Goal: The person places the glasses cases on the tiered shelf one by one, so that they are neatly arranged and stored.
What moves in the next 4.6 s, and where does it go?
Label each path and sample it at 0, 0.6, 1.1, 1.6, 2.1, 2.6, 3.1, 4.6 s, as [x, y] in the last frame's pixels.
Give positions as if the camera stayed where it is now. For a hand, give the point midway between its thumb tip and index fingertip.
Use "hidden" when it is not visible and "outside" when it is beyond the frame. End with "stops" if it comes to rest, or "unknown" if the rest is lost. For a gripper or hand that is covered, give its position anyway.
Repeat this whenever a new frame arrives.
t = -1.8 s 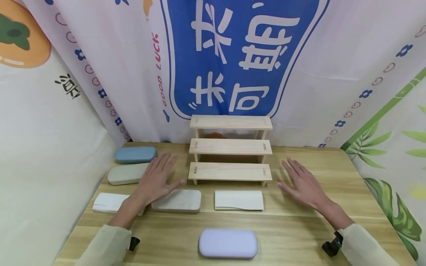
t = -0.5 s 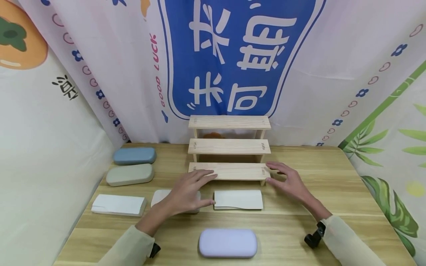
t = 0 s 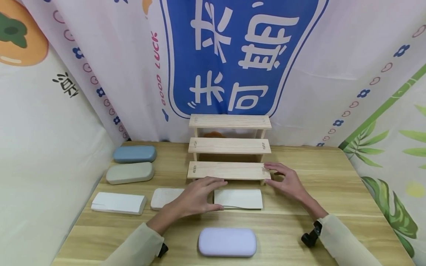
flat white folding glasses case: [238, 199] [238, 199] [238, 199] [238, 199] [238, 198] [240, 193] [239, 180] [249, 136]
left hand: [219, 195] [222, 199] [223, 200] [223, 199] [223, 198] [222, 192] [221, 181] [231, 138]

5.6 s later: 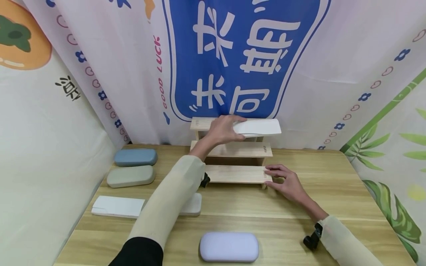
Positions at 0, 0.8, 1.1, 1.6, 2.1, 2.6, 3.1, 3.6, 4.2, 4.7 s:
left hand: [240, 129] [240, 125] [239, 124] [238, 121] [239, 120] [239, 120] [238, 121] [238, 132] [233, 156] [227, 182]

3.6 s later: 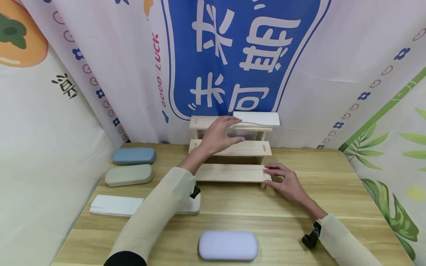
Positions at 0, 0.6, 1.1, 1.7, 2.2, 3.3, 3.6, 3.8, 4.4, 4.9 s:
lavender glasses case: [228, 245] [228, 245] [228, 245] [228, 245] [228, 245] [228, 245] [228, 244] [228, 242] [228, 233] [227, 216]
left hand: [237, 131] [232, 155] [227, 181] [222, 208] [218, 232] [216, 243] [215, 240] [214, 237] [213, 229] [211, 213]

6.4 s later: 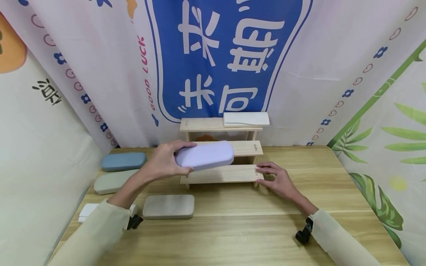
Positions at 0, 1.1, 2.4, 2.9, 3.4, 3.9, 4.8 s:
lavender glasses case: [204, 155] [196, 133] [198, 122] stops
left hand: [189, 158] [181, 133] [184, 123] [183, 122] [183, 121] [183, 120] [178, 124]

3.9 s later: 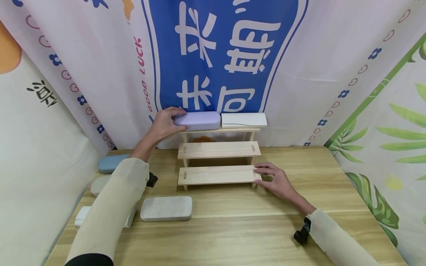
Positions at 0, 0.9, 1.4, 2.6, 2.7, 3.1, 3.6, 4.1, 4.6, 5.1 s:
left hand: [181, 121] [175, 125] [171, 136] [163, 175] [162, 177] [159, 188] [157, 200] [156, 206] stops

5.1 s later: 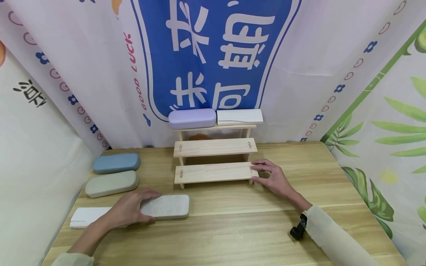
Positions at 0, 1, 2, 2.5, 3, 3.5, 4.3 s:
light grey fabric glasses case: [163, 207] [167, 201] [174, 193] [180, 186] [187, 177] [195, 168] [207, 158]
left hand: [154, 206] [156, 200] [164, 193] [169, 185] [175, 177] [184, 169] [195, 158]

